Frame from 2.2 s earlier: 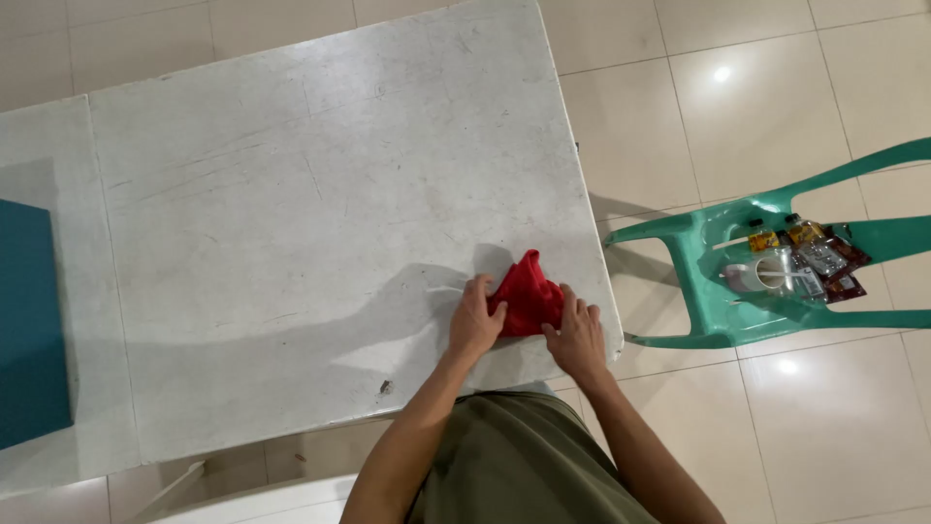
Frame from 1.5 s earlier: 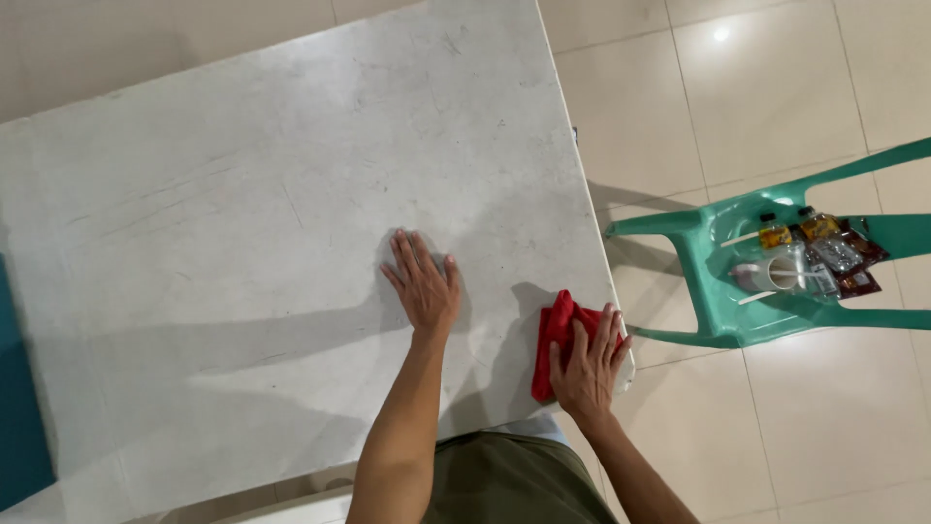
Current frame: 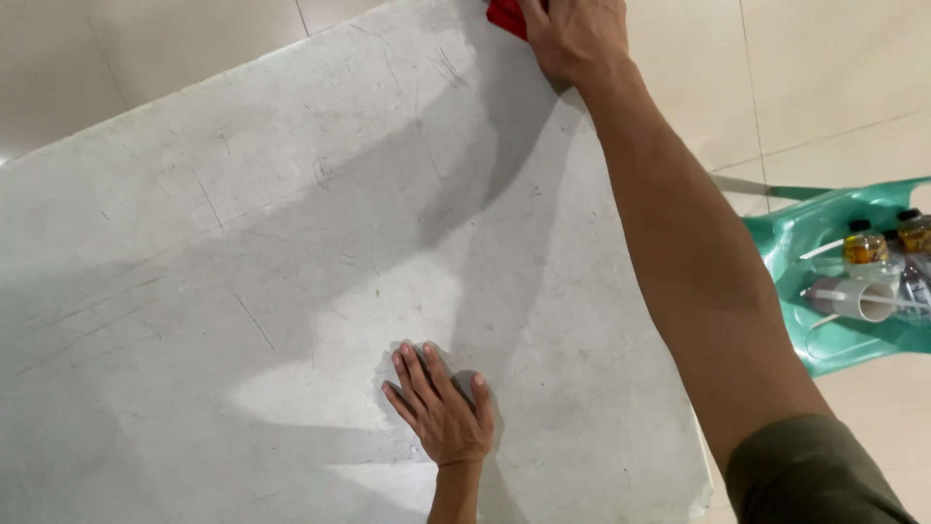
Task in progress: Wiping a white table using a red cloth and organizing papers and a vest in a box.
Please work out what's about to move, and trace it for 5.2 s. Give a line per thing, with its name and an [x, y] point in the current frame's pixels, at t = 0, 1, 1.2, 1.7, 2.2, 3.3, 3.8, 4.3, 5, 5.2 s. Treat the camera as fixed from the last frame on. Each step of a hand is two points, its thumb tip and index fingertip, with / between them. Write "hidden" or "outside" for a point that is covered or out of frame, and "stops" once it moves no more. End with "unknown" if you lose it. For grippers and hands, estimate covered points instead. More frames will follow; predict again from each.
red cloth: [524, 12] [654, 475] [662, 505] [641, 423] [562, 125] [645, 338] outside [633, 425] [530, 85] [510, 21]
left hand: [475, 377]/[424, 347] [490, 400]/[445, 365] [494, 375]/[467, 331] [505, 319]/[476, 269] [503, 313]/[480, 265] [509, 317]/[484, 270] [508, 314]/[478, 264] [501, 318]/[471, 269] [505, 316]/[480, 269] [504, 314]/[479, 266]
right hand: outside [638, 502]/[641, 457] outside/[655, 490] [600, 432]/[623, 379] [513, 136]/[535, 61] [601, 349]/[630, 293] outside/[685, 505] [574, 439]/[590, 385] [473, 98]/[512, 11] [453, 30]/outside

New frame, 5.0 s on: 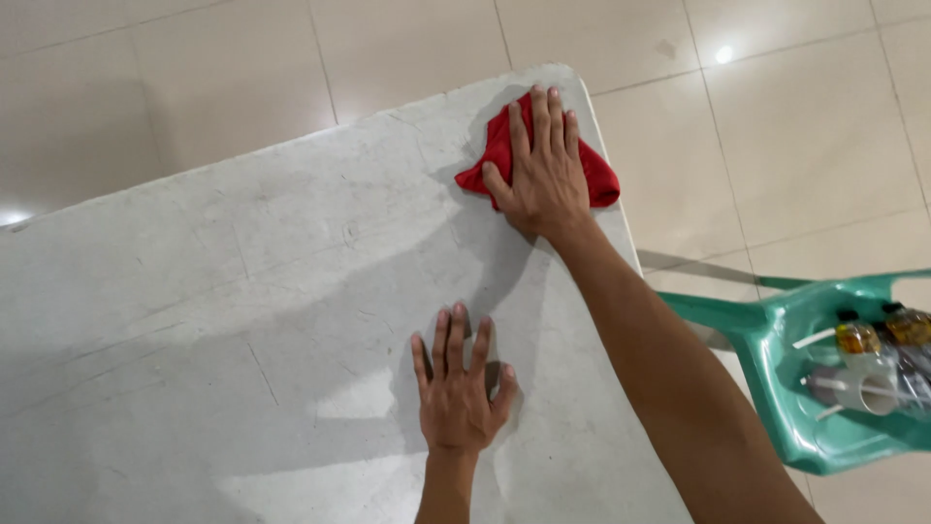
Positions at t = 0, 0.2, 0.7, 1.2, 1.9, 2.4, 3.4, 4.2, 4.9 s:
red cloth: [535, 159] [520, 108] [536, 181] [611, 490] outside [549, 372] [476, 158] [527, 495] outside
left hand: [507, 365]/[484, 317] [506, 363]/[484, 314] [509, 363]/[488, 314] [502, 363]/[482, 319] [480, 401]/[463, 351] [402, 369]/[372, 327] [397, 364]/[376, 325] [399, 369]/[373, 329] [454, 490]/[427, 436]
right hand: [486, 166]/[521, 101] [472, 112]/[504, 52] [486, 187]/[523, 123] [556, 495]/[606, 440] outside [489, 384]/[512, 320] [416, 168]/[439, 107] [468, 510]/[493, 445] outside

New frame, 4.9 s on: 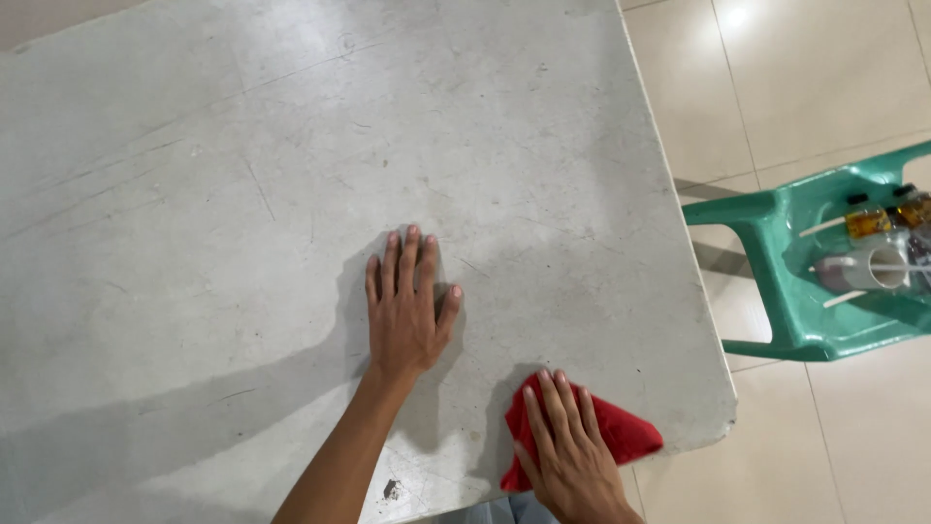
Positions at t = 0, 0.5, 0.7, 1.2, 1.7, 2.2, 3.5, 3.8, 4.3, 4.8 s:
red cloth: [570, 429] [517, 265] [498, 191] [439, 3] outside [442, 150] [476, 343] [423, 228] [356, 14] outside
left hand: [456, 287]/[429, 240] [389, 199]/[354, 162] [387, 196]/[355, 161] [392, 196]/[361, 161] [394, 199]/[363, 166] [376, 198]/[359, 160] [327, 202]/[311, 160] [317, 194]/[305, 154] [321, 194]/[317, 159] [317, 190]/[311, 154]
right hand: [515, 445]/[532, 387] [466, 280]/[482, 219] [446, 205]/[464, 142] [387, 17]/outside outside [388, 165]/[403, 106] [424, 356]/[443, 298] [374, 242]/[393, 182] [305, 26]/outside [290, 1]/outside

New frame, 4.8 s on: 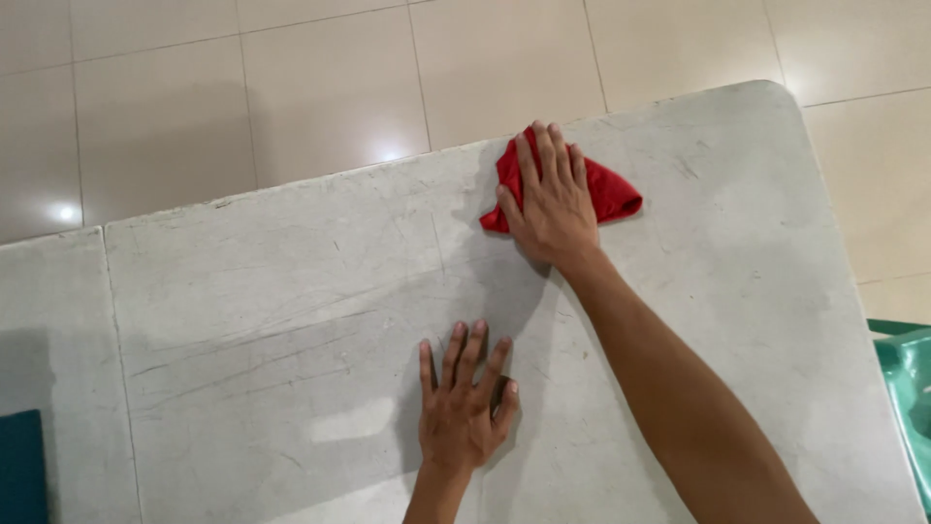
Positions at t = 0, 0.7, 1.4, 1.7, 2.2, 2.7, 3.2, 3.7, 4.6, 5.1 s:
red cloth: [554, 185] [634, 459] outside outside [549, 428] [516, 236] [501, 198] [527, 330] outside outside
left hand: [511, 382]/[504, 339] [512, 386]/[503, 342] outside/[492, 487] [495, 523]/[490, 485] [456, 390]/[446, 342] [460, 387]/[451, 339] [462, 389]/[457, 340] [459, 389]/[453, 352] outside outside
right hand: [501, 190]/[524, 133] [574, 463]/[599, 400] outside outside [495, 426]/[519, 370] [461, 235]/[486, 182] [448, 197]/[471, 144] [469, 332]/[491, 277] outside outside

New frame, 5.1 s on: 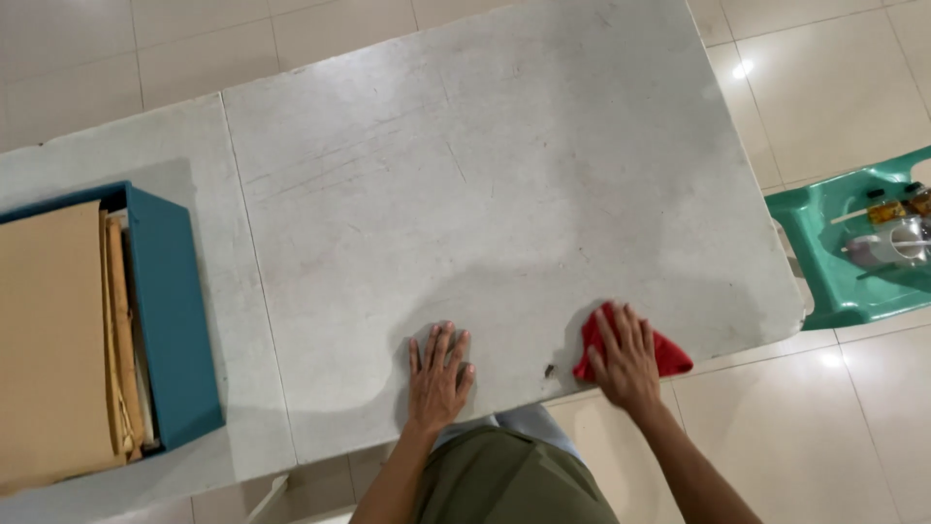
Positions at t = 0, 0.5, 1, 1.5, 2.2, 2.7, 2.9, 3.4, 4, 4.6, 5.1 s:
red cloth: [626, 346] [543, 368] [606, 331] [566, 342] [733, 317] [598, 354] [641, 326] [582, 324] [378, 408] [362, 407] [607, 307]
left hand: [470, 365]/[463, 332] [463, 368]/[459, 338] [466, 362]/[459, 328] [486, 346]/[476, 314] [609, 368]/[569, 349] [521, 391]/[475, 376] [523, 386]/[476, 367] [493, 395]/[441, 389] [341, 461]/[304, 461] [341, 441]/[307, 431] [490, 364]/[441, 339]
right hand: [588, 350]/[601, 311] [507, 383]/[507, 341] [567, 331]/[586, 293] [533, 365]/[527, 323] [709, 352]/[683, 318] [582, 392]/[552, 362] [624, 365]/[599, 332] [579, 360]/[546, 337] [382, 445]/[344, 428] [361, 440]/[329, 414] [587, 335]/[575, 295]

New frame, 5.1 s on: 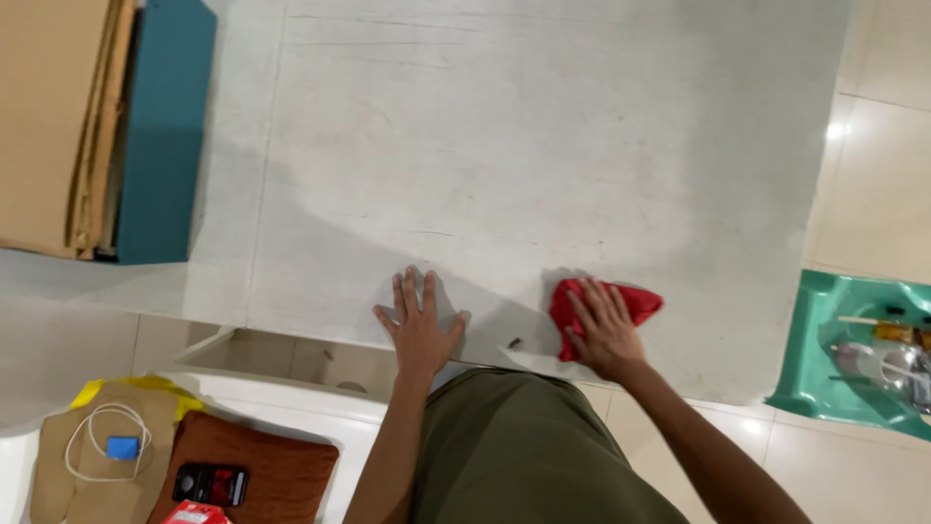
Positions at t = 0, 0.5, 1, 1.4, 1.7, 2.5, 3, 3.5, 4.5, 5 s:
red cloth: [598, 311] [613, 300] [391, 266] [274, 258] [295, 258] [596, 276] [583, 261] [333, 222] [588, 233] [557, 213]
left hand: [464, 316]/[427, 274] [376, 336]/[316, 304] [308, 312]/[238, 285] [304, 312]/[236, 269] [306, 314]/[247, 260] [480, 313]/[470, 244] [447, 304]/[421, 240] [303, 302]/[244, 258] [414, 275]/[388, 205] [409, 267]/[379, 203]
right hand: [566, 329]/[573, 287] [586, 324]/[583, 282] [377, 295]/[356, 259] [264, 293]/[233, 258] [282, 293]/[257, 254] [559, 289]/[569, 247] [558, 281]/[552, 238] [314, 250]/[291, 215] [558, 256]/[575, 207] [536, 239]/[544, 191]

